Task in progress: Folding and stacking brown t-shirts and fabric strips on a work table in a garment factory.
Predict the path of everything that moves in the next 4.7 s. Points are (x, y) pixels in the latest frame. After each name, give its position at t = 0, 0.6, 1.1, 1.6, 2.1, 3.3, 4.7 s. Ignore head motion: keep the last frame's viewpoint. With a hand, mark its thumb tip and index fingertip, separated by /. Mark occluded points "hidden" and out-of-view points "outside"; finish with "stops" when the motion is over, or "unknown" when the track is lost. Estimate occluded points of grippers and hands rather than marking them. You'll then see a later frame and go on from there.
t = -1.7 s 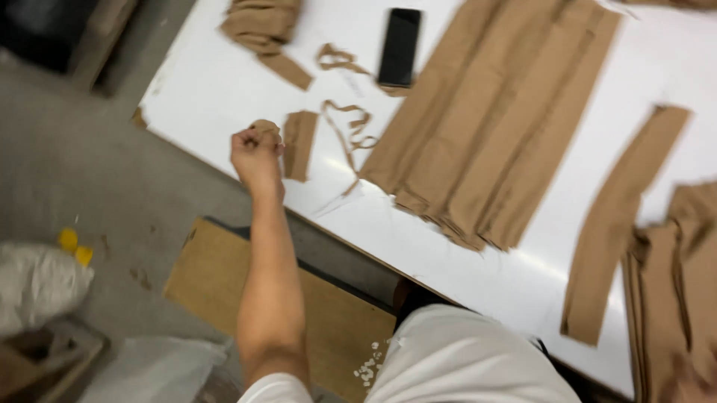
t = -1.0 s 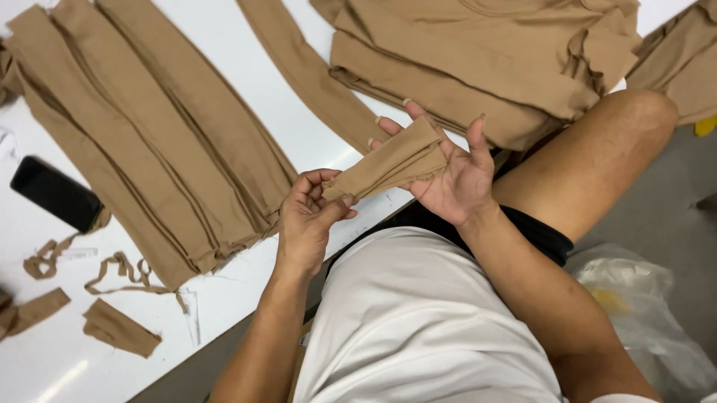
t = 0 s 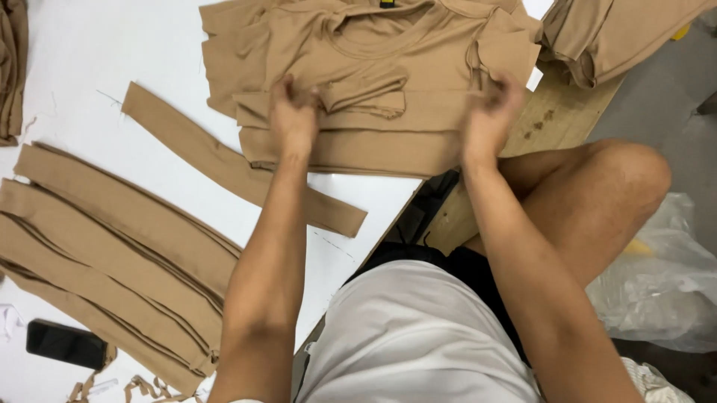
brown t-shirt: (387, 95) (374, 88) (385, 91) (333, 70) (322, 81) outside hidden
long brown fabric strip: (233, 170) (233, 170) (233, 170) (233, 170) (233, 170) (233, 170) (251, 175)
left hand: (313, 92)/(291, 80) (238, 147)/(238, 150) (255, 145)/(235, 147) (258, 138)/(253, 134) (276, 133)/(224, 145) outside (198, 142)/(186, 154)
right hand: (466, 99)/(494, 75) (478, 141)/(474, 150) (523, 149)/(542, 146) (265, 142)/(259, 119) (354, 132)/(374, 111) (604, 105)/(587, 83) (349, 235)/(349, 226)

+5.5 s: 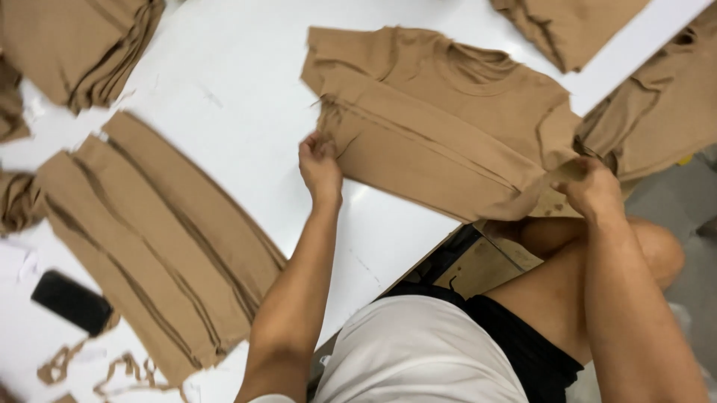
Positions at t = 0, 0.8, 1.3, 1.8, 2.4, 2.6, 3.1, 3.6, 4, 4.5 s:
small folded brown fabric piece: (64, 399) outside (239, 139) (446, 120) (450, 117) (444, 114) (454, 86) (444, 113) (444, 113) hidden
brown t-shirt: (443, 129) (445, 119) (445, 114) (442, 118) (436, 120) (439, 122) (436, 127) (444, 117) (459, 121) (413, 118)
left hand: (327, 145)/(318, 134) outside (236, 162)/(220, 165) (390, 147)/(385, 141) (419, 137)/(411, 136) (414, 114)/(406, 117) (431, 140)/(446, 121) (349, 148)/(339, 135) (327, 151)/(319, 153) (312, 162)/(311, 169)

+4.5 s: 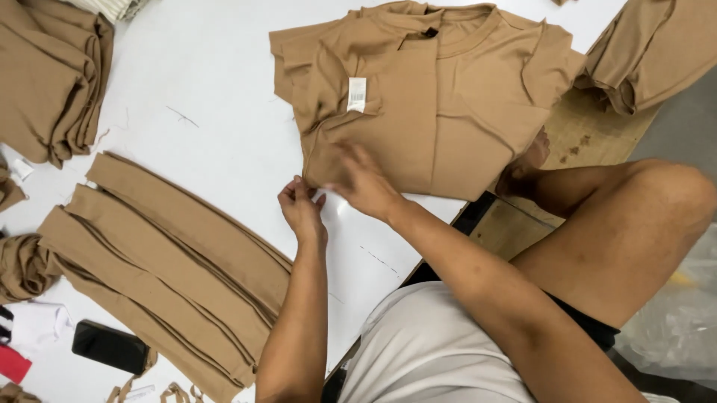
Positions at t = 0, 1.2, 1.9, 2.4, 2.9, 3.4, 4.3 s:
brown t-shirt: (392, 112) outside hidden hidden hidden hidden hidden
brown t-shirt: (493, 106) (493, 106) (391, 114) (380, 117) (380, 113) (379, 134) (387, 135)
left hand: (298, 176)/(299, 182) outside (332, 101)/(312, 82) (298, 152)/(276, 143) (257, 180)/(256, 171) (236, 243)/(234, 248) (354, 210)/(341, 192)
right hand: (327, 186)/(330, 147) (449, 167)/(465, 126) (410, 169)/(409, 126) (508, 118)/(545, 91) (526, 154)/(521, 136) (549, 186)/(549, 177) (431, 206)/(433, 160)

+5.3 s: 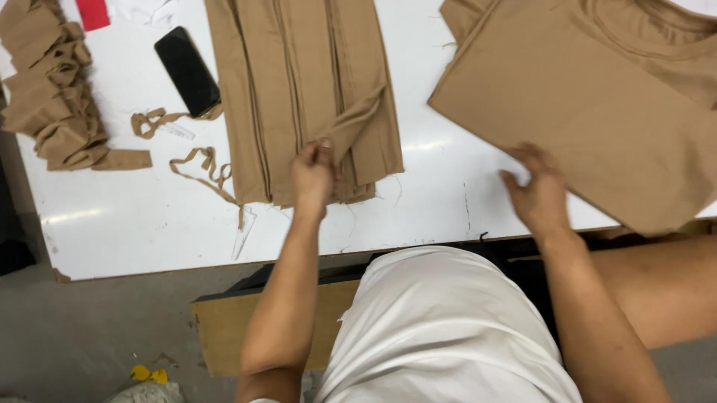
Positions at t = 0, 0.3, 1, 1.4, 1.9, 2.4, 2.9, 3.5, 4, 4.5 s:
long brown fabric strip: (379, 73) (379, 73) (375, 57) (376, 88) (376, 87) (426, 67) (511, 110) (527, 125) (516, 136) (501, 139)
bunch of long brown fabric strips: (356, 95) (349, 69) (330, 77) (330, 85) (332, 81) (331, 52) (369, 65) (377, 45) stops
left hand: (326, 145)/(333, 145) (324, 140)/(321, 132) (287, 131)/(279, 139) (291, 138)/(291, 144) (294, 142)/(292, 146) (293, 124)/(286, 125) (379, 197)/(377, 182) (415, 43)/(422, 18) (367, 72)/(371, 68) (373, 77)/(376, 59)
right hand: (503, 171)/(510, 149) (407, 173)/(412, 152) (398, 166)/(392, 152) (370, 180)/(354, 171) (384, 175)/(395, 153) (476, 159)/(475, 163) (604, 216)/(597, 214) (581, 208)/(584, 206) (553, 241)/(552, 239) (571, 225)/(587, 235)

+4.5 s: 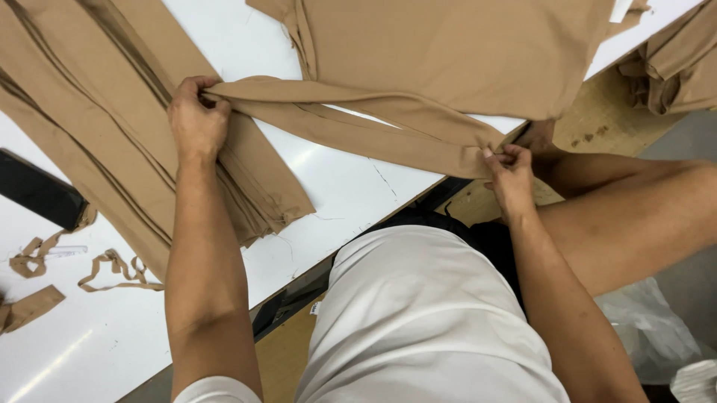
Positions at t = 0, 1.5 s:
long brown fabric strip: (353, 120) (401, 110)
left hand: (221, 104)/(213, 84) (251, 98)/(257, 94)
right hand: (484, 148)/(505, 148) (535, 145)/(550, 118)

